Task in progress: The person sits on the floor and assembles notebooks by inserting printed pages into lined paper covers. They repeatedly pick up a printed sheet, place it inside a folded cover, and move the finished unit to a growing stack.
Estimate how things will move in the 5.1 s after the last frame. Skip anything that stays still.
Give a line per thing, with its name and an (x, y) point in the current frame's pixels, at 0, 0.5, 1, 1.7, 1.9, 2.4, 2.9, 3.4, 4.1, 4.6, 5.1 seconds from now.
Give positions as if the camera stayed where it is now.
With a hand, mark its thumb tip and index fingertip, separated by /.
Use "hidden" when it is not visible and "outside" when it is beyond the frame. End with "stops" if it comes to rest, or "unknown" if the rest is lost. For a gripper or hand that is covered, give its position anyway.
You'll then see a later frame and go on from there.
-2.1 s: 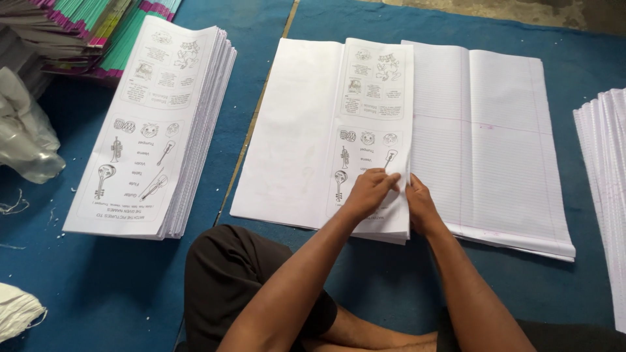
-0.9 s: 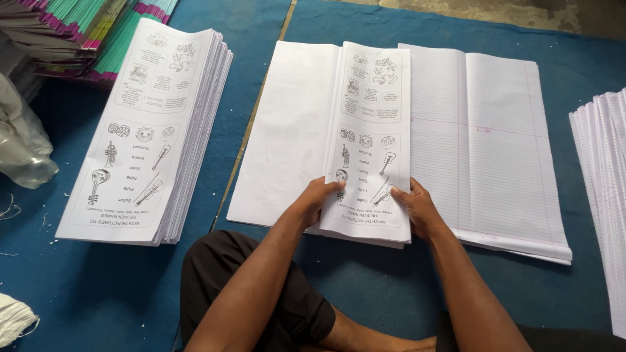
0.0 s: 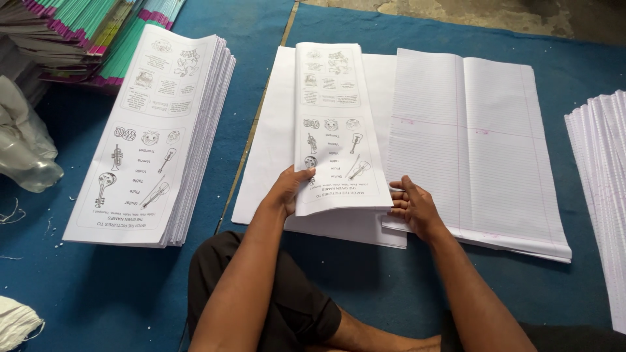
folded booklet with printed instrument page: (335, 125) (337, 127) (337, 132) (338, 128) (337, 115) (341, 77) (354, 59) (357, 68) (358, 64) (247, 67) (147, 110)
left hand: (313, 171)/(314, 166) (318, 173)/(321, 170) (322, 180)/(321, 179) (309, 170)/(318, 171) (309, 162)/(315, 157) (303, 97)/(309, 94) (308, 92)/(314, 90) (308, 126)/(313, 128) (305, 119)/(309, 126) (199, 96)/(204, 92) (97, 137)/(102, 132)
right hand: (406, 177)/(391, 187) (407, 155)/(372, 175) (369, 181)/(374, 178) (372, 189)/(372, 170) (374, 186)/(373, 166) (370, 171)/(368, 150) (388, 94)/(390, 77) (379, 134)/(377, 118) (372, 133)/(374, 121) (272, 121)/(277, 103) (164, 151)/(174, 139)

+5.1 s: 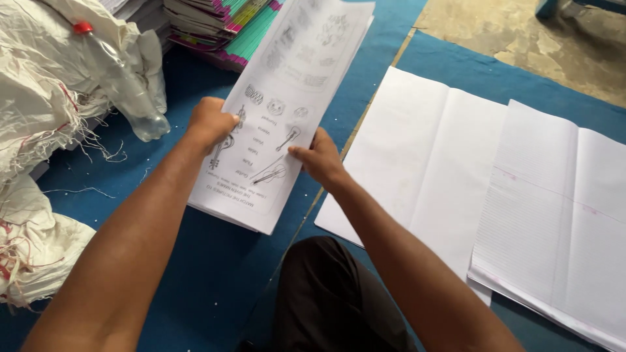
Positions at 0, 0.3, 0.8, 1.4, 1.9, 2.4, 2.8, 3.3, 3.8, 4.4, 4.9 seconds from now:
folded booklet with printed instrument page: (281, 106) (267, 115) (264, 121) (267, 117) (266, 126) stops
large lined sheet with pink margins: (565, 215) (565, 215) (565, 215) (565, 215) (565, 215) (565, 215) (565, 215) (553, 209) stops
left hand: (237, 120)/(239, 115) (223, 132)/(222, 127) (221, 133)/(215, 127) (225, 135)/(216, 127) (259, 129)/(250, 91) (437, 208)/(432, 191) (468, 261)/(465, 250) (467, 256)/(466, 251) (475, 265)/(475, 261) (475, 268)/(475, 262) (484, 255)/(480, 257)
right hand: (291, 146)/(298, 137) (275, 154)/(288, 145) (272, 157)/(298, 142) (272, 158)/(306, 154) (304, 168)/(327, 160) (454, 212)/(462, 212) (495, 270)/(507, 268) (496, 273)/(495, 273) (493, 279)/(496, 279) (494, 281)/(498, 275) (511, 272)/(512, 273)

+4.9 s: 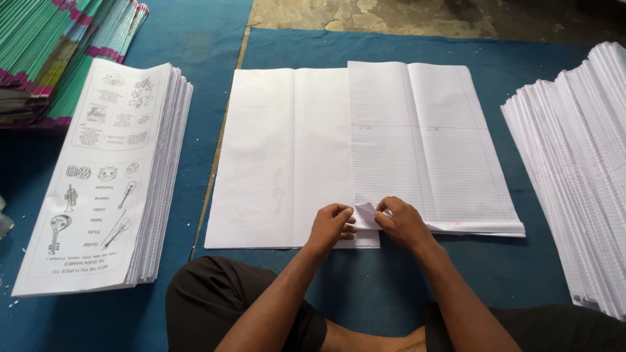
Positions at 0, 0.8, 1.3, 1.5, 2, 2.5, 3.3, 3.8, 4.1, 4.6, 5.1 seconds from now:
folded bundle of lined sheets: hidden outside outside outside outside outside outside outside outside outside (512, 118)
large lined sheet with pink margins: (423, 144) (419, 145) (417, 141) (416, 141) (414, 143) (406, 146) (407, 144) (407, 147) (409, 147) (410, 147) (375, 147)
left hand: (350, 208)/(354, 211) (361, 206)/(360, 207) (361, 200)/(358, 200) stops
right hand: (376, 213)/(379, 213) (447, 234)/(454, 221) (442, 230)/(450, 215) (445, 228)/(440, 226) (467, 213)/(477, 204) (609, 148)/outside outside (616, 192)/outside outside (576, 141)/(596, 128) (499, 118)/(500, 117)

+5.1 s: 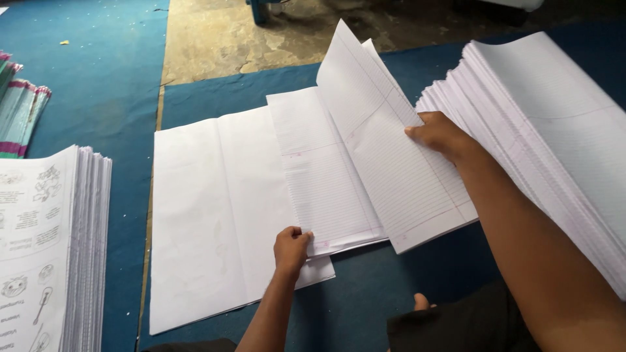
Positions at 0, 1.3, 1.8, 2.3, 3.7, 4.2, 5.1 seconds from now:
large lined sheet with pink margins: (318, 171) (323, 168) (323, 167) (322, 167) (362, 135) (387, 151) (386, 155)
left hand: (310, 233)/(307, 235) (312, 236)/(308, 239) (310, 236)/(307, 238) (309, 236)/(306, 238) (402, 194)/(396, 195) (374, 230)/(368, 223) (394, 223)/(391, 223)
right hand: (409, 132)/(411, 129) (422, 167)/(428, 152) (422, 170)/(427, 156) (423, 171)/(429, 158) (382, 180)/(395, 181) (429, 191)/(441, 183) (427, 200)/(441, 190)

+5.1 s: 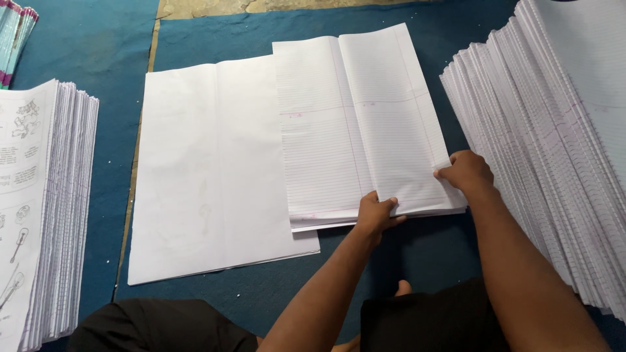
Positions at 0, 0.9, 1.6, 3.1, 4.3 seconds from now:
large lined sheet with pink margins: (396, 122) (374, 122) (301, 133) (266, 149) (262, 148)
printed instrument sheet with blank back: (219, 164) (219, 164) (216, 162) (174, 172) (168, 169)
left hand: (395, 198)/(392, 197) (347, 196)/(347, 196) (183, 215)/(178, 216) (157, 210)/(152, 214) (158, 205)/(153, 214)
right hand: (434, 176)/(453, 166) (401, 169)/(406, 160) (332, 177)/(333, 168) (303, 195)/(302, 187) (300, 192)/(299, 182)

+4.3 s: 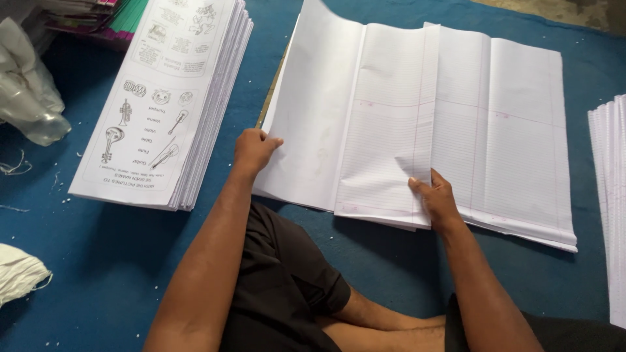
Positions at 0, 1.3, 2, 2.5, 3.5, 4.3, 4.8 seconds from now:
large lined sheet with pink margins: (389, 125) (408, 124) hidden hidden hidden hidden hidden
printed instrument sheet with blank back: (313, 112) (369, 115) (389, 121) (391, 120) (393, 119) (363, 103) (368, 113)
left hand: (280, 141)/(271, 147) (378, 141)/(378, 151) (403, 175)/(397, 182) (341, 149)/(339, 148) (361, 159)/(358, 163) (329, 142)/(332, 143) (344, 158)/(346, 160)
right hand: (410, 180)/(409, 171) (407, 178)/(405, 170) (421, 168)/(409, 169) (409, 178)/(408, 174) (419, 174)/(410, 176) (420, 164)/(403, 173) (394, 173)/(397, 177)

